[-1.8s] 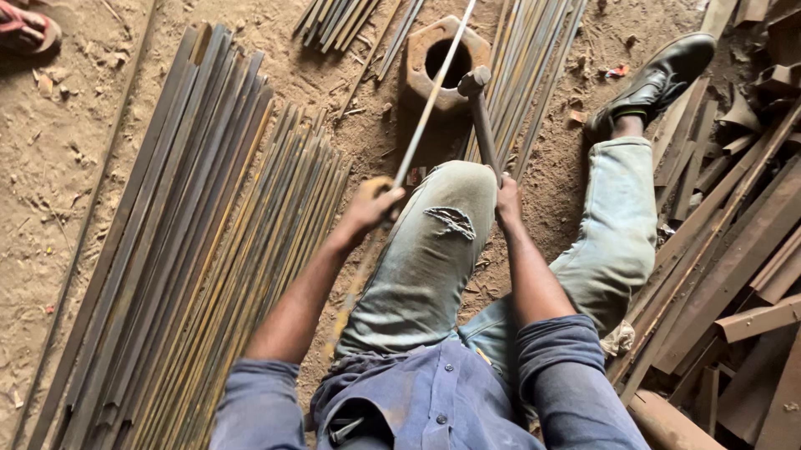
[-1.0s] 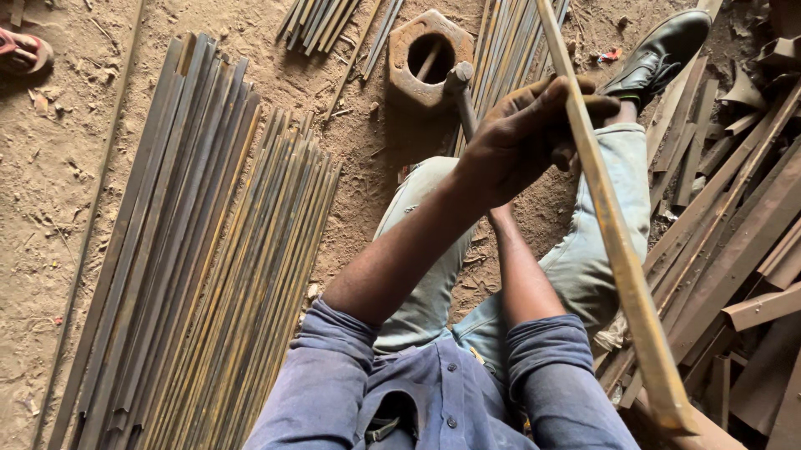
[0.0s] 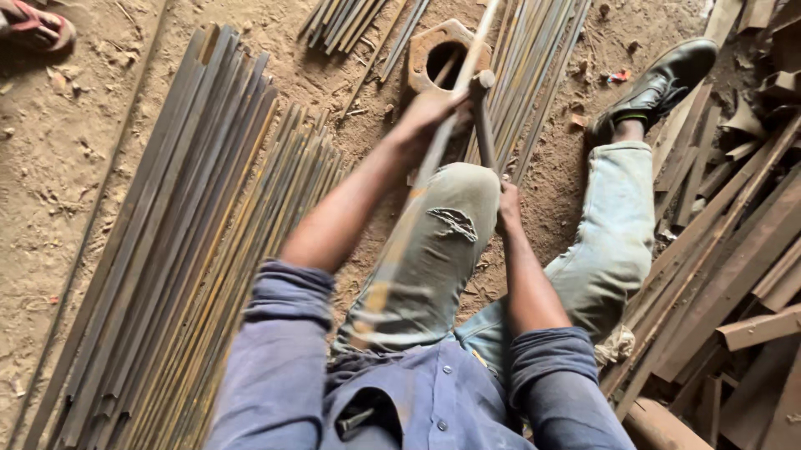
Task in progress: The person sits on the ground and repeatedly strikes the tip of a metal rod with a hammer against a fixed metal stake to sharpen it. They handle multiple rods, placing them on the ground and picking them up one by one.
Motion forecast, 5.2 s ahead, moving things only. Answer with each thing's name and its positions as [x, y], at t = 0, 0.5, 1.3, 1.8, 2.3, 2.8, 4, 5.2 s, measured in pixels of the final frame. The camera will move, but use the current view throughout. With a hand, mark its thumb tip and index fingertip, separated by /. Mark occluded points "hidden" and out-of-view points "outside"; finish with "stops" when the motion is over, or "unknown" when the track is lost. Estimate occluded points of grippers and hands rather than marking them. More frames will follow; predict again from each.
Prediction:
hammer: [483, 127] [545, 81] [533, 72] [489, 123] [486, 126] [486, 132] [476, 114] [535, 71]
long square metal rod: [432, 162] [408, 119] [383, 163] [391, 128] outside outside [661, 59] [401, 145]
left hand: [467, 92]/[467, 105] [354, 209]/[353, 219] [300, 299]/[302, 298] [313, 269]/[314, 271] [297, 34]/[293, 30] [469, 12]/outside [646, 51]/[704, 83] [330, 274]/[328, 289]
right hand: [485, 180]/[481, 182] [534, 141]/[518, 146] [517, 124]/[505, 137] [498, 158]/[492, 183] [493, 164]/[491, 184] [493, 169]/[489, 191] [486, 183]/[483, 189] [514, 124]/[503, 132]

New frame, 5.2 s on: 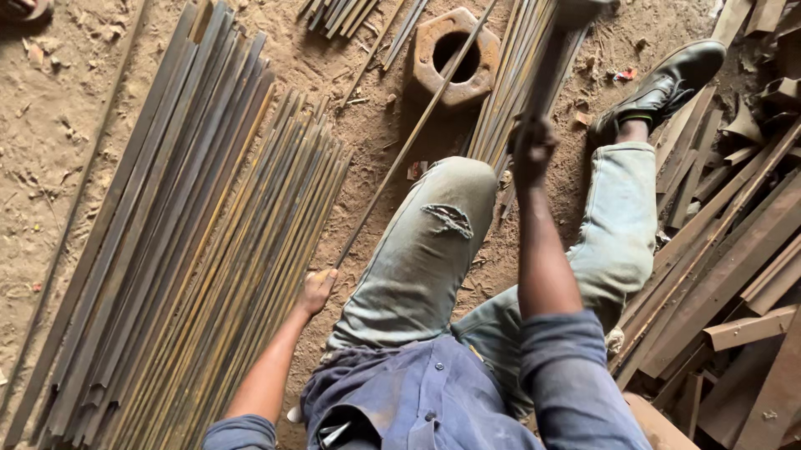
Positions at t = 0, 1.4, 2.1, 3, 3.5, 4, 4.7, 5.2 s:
hammer: [551, 69] [496, 112] [502, 124] [509, 71] [546, 64] [500, 73] [494, 123] [494, 118]
long square metal rod: [411, 140] [650, 160] [440, 83] [350, 201] [335, 226] [348, 211] [438, 104] [668, 106]
left hand: [337, 268]/[334, 282] [630, 93]/[669, 126] [386, 174]/[383, 184] [283, 297]/[281, 297] [275, 309]/[272, 309] [281, 303]/[277, 303] [398, 185]/[392, 189] [642, 172]/[680, 116]
right hand: [528, 121]/[515, 129] [504, 172]/[505, 151] [512, 171]/[500, 194] [523, 125]/[505, 137] [539, 109]/[522, 125] [510, 111]/[507, 129] [490, 174]/[499, 183] [493, 179]/[498, 180]

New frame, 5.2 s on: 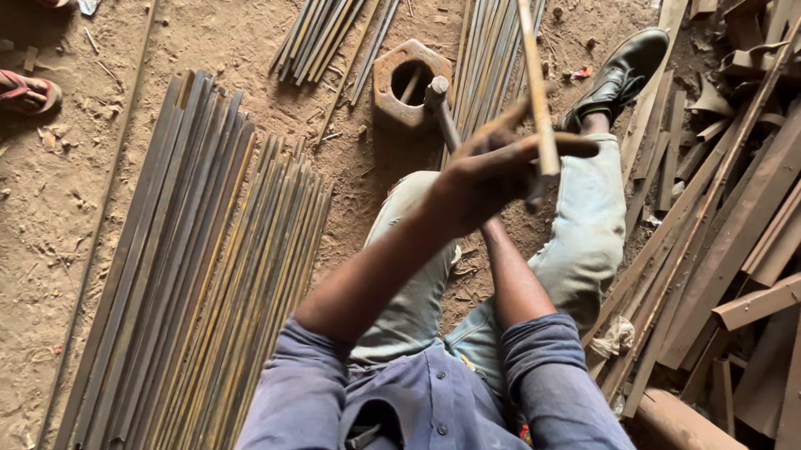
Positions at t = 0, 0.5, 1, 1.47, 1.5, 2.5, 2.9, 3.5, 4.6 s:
long square metal rod: [534, 81] [583, 61] [552, 63] [390, 133] [389, 135] [386, 157] [396, 108] [557, 20] [392, 120]
left hand: [523, 143]/[553, 89] [571, 89]/[605, 106] [538, 86]/[583, 99] [358, 215]/[356, 236] [354, 222]/[353, 243] [330, 282]/[331, 296] [383, 147]/[391, 152] [537, 32]/[584, 25] [374, 182]/[379, 195]

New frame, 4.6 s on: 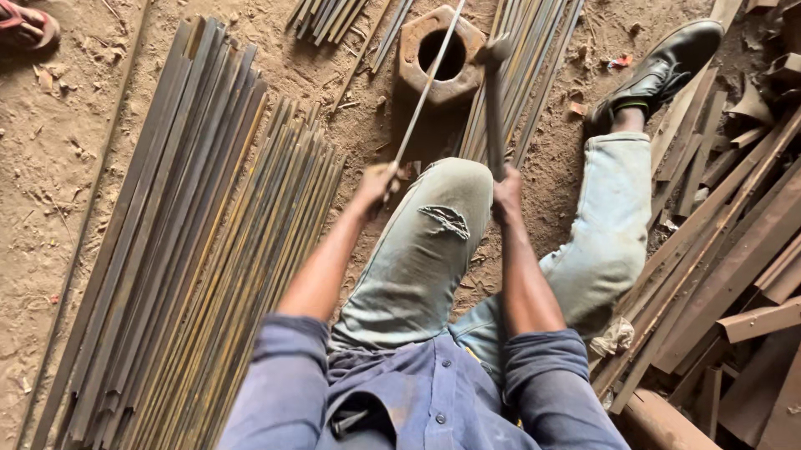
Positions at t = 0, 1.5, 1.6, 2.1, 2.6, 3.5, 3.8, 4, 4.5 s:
hammer: [493, 110] [478, 130] [476, 134] [495, 123] [621, 62] [466, 124] stops
long square metal rod: [423, 100] [496, 58] [491, 25] [413, 90] [399, 136] [432, 148] [582, 127] [608, 121] [574, 111]
left hand: [395, 164]/[399, 178] [515, 15]/[498, 28] [498, 23]/[480, 33] [362, 176]/[357, 178] [326, 258]/[320, 258] [424, 236]/[418, 242] [576, 161]/[599, 174] [599, 144]/[625, 165] [553, 126]/[598, 140]
right hand: [480, 173]/[486, 167] [470, 188]/[478, 183] [469, 188]/[477, 183] [476, 183]/[482, 183] [521, 112]/[527, 119] [472, 183]/[472, 180] stops

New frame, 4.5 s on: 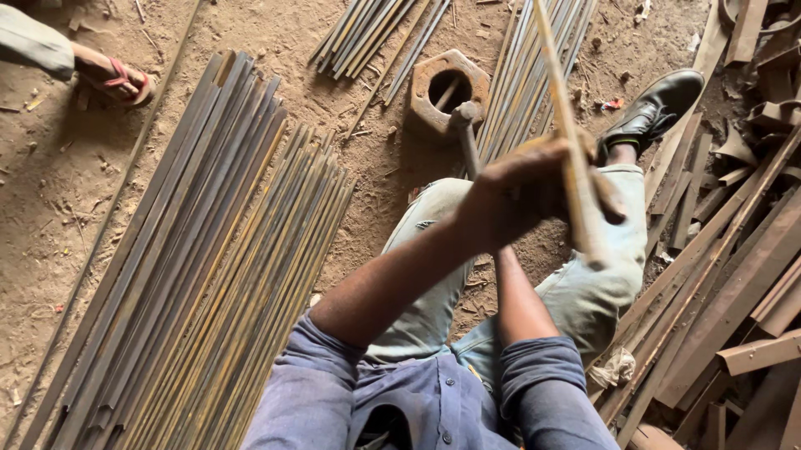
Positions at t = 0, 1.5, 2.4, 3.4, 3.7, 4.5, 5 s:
hammer: [469, 148] [467, 112] [542, 74] [486, 116] [483, 149] [481, 149] [480, 155]
long square metal rod: [566, 125] [360, 169] [376, 166] [356, 191] [379, 147] [437, 109] [459, 96]
left hand: [548, 138]/[588, 151] [298, 303]/[299, 306] [295, 297]/[294, 300] [264, 337]/[268, 330] [321, 265]/[315, 257] [402, 207]/[397, 215] [431, 193]/[426, 200]
right hand: [473, 205]/[474, 199] [469, 177]/[477, 169] [517, 140]/[504, 146] [479, 156]/[481, 175] [484, 184]/[485, 196] [481, 189]/[483, 202] [481, 195]/[485, 202]

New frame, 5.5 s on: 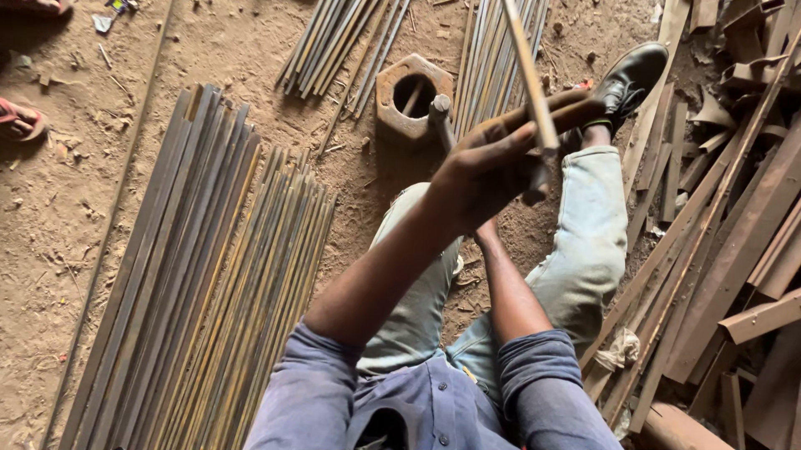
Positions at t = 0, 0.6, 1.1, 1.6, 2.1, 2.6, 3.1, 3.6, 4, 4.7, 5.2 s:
hammer: [447, 135] [447, 142] [448, 140] [451, 147] [461, 117] [428, 107] [440, 146] [444, 142] [440, 142] [442, 145] [438, 131]
long square metal rod: [528, 72] [545, 51] [546, 40] [388, 128] [364, 159] [350, 193] [363, 140] [501, 93] [535, 62] [546, 68] [448, 122]
left hand: [523, 133]/[565, 100] [532, 69]/[572, 98] [538, 50]/[570, 101] [389, 165]/[380, 181] [312, 289]/[315, 294] [291, 323]/[290, 328] [331, 248]/[329, 246] [496, 171]/[525, 122] [531, 106]/[577, 116] [544, 86]/[579, 135] [436, 156]/[449, 170]
right hand: [459, 190]/[460, 191] [462, 192]/[463, 188] [463, 192]/[465, 184] [454, 193]/[457, 198] [466, 165]/[462, 185] [442, 144]/[444, 158] [448, 194]/[460, 193] [454, 195]/[460, 193] [458, 204]/[462, 202] stops

